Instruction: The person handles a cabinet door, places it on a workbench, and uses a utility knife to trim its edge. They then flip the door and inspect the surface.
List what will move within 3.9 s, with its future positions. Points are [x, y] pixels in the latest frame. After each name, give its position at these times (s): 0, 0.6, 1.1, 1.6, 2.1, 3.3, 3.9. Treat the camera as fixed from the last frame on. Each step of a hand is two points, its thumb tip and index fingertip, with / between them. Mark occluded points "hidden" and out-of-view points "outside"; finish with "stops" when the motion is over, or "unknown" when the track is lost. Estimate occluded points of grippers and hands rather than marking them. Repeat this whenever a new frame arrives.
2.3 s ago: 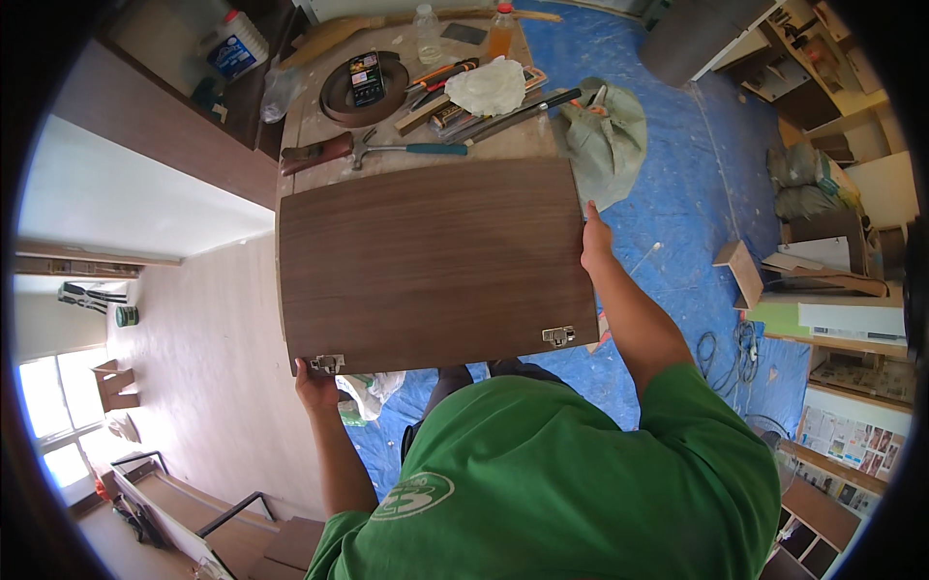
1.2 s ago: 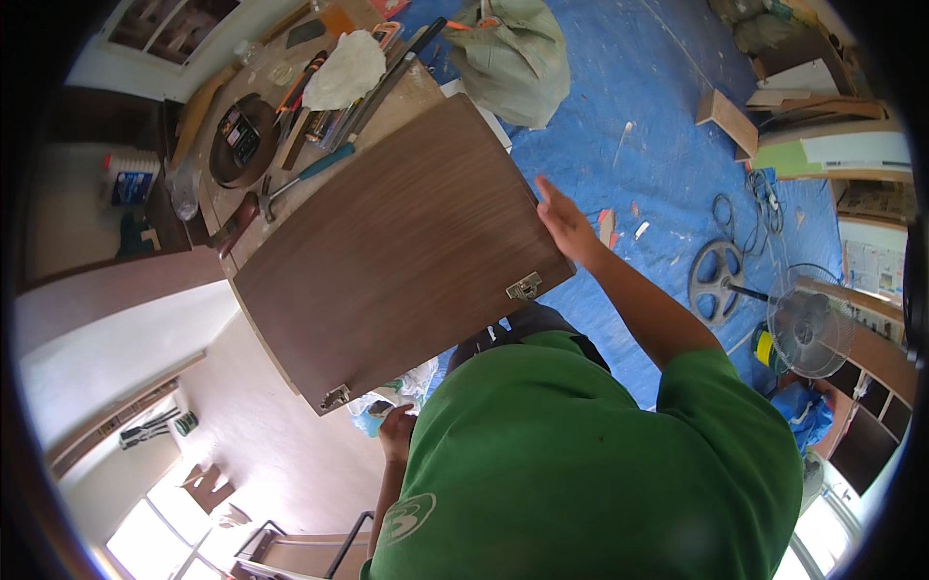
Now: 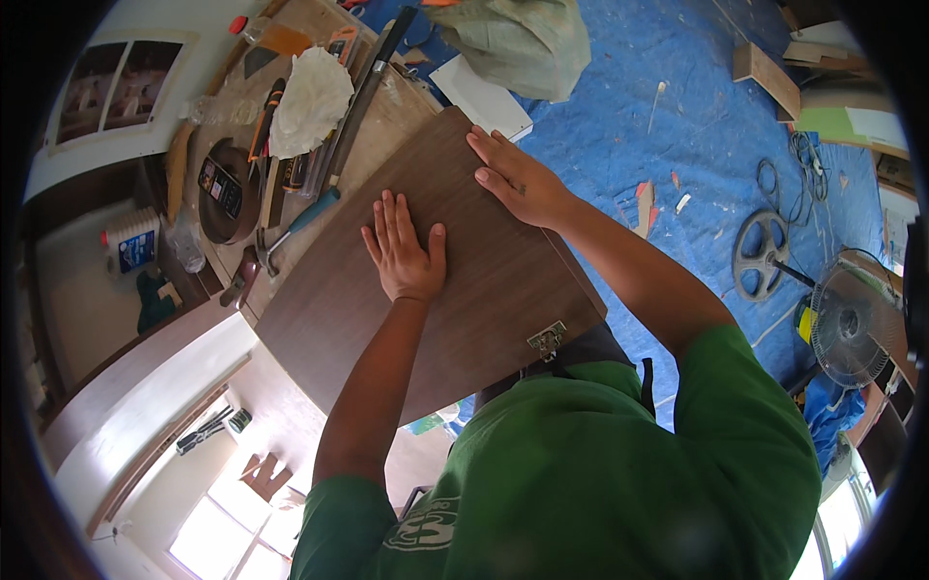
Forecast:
right hand: [476, 169]/[469, 134] [470, 133]/[464, 125] [461, 117]/[456, 119] [459, 118]/[456, 118] [464, 117]/[460, 120] [449, 112]/[450, 119] [469, 128]/[463, 129]

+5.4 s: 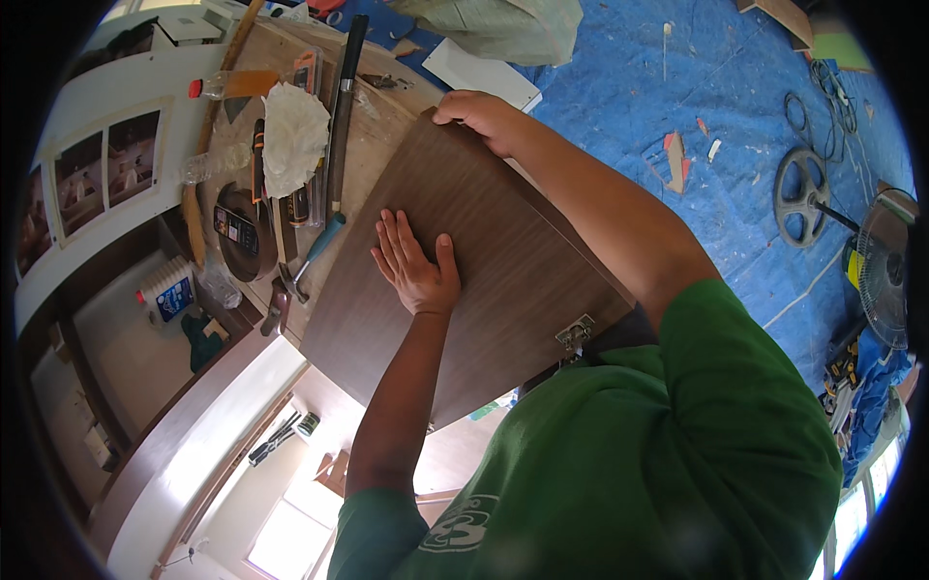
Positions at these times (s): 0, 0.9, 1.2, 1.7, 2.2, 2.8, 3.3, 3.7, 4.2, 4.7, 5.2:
brown wooden cabinet door with hinges: [462, 270] [471, 279] [461, 282] [434, 285] [435, 294] [450, 289] [422, 321] [417, 331] [422, 324] [423, 317] [433, 306]
right hand: [434, 113]/[435, 116] [622, 286]/[623, 302] [623, 284]/[630, 286] [639, 269]/[639, 276] [606, 221]/[608, 231] [640, 258]/[647, 258] [687, 258]/[700, 262] [695, 280]/[696, 270] [607, 335]/[617, 318] [599, 318]/[613, 317] [590, 294]/[613, 307]

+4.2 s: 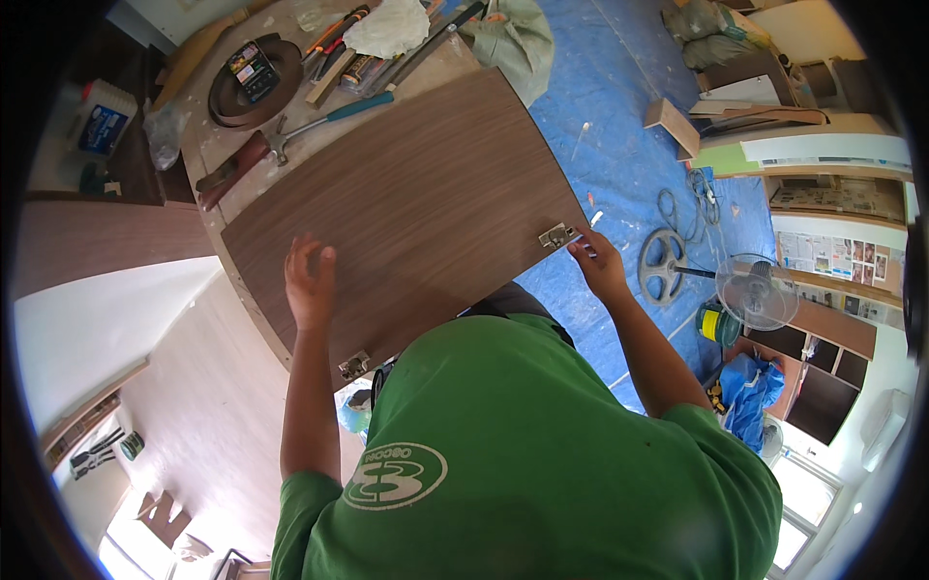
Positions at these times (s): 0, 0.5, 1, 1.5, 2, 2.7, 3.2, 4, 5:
brown wooden cabinet door with hinges: [406, 220] [399, 223] [402, 225] [396, 224] [398, 219] [398, 219] [404, 212] [423, 199] [423, 199]
reddish wooden hand plane: [234, 170] [234, 170] [234, 170] [234, 170] [234, 170] [230, 183] [392, 255] [518, 302] [682, 239]
left hand: [328, 251]/[317, 245] [363, 245]/[338, 220] [360, 242]/[334, 218] [354, 240]/[328, 218] [227, 184]/[211, 159] [222, 215]/[212, 185] [368, 285]/[372, 240] [493, 319]/[506, 288] [594, 335]/[585, 329]
right hand: [574, 247]/[576, 241] [567, 233]/[575, 237] [561, 217]/[567, 241] [575, 263]/[579, 281] [585, 340]/[590, 332] [603, 323]/[608, 324] [580, 234]/[585, 210] [541, 323]/[546, 290] [707, 257]/[682, 253]

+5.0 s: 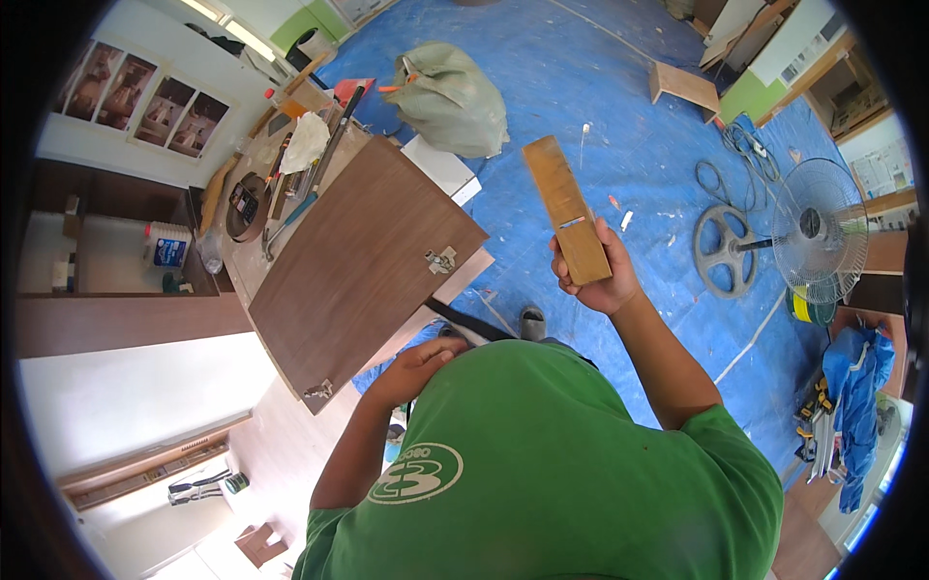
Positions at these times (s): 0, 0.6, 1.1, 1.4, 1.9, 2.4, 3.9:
reddish wooden hand plane: [566, 212] [548, 188] [700, 177] [801, 207] [695, 150] [580, 177] [560, 160]
left hand: [448, 352]/[459, 346] [538, 259]/[533, 217] [489, 338]/[493, 320] [481, 351]/[491, 334] [453, 356]/[461, 324] [481, 289]/[491, 240] [637, 296]/[603, 193]
right hand: [606, 219]/[560, 229] [620, 202]/[534, 222] [762, 266]/[590, 318] [802, 328]/[599, 373] [731, 202]/[613, 205] [605, 241]/[647, 172] [594, 216]/[632, 169]

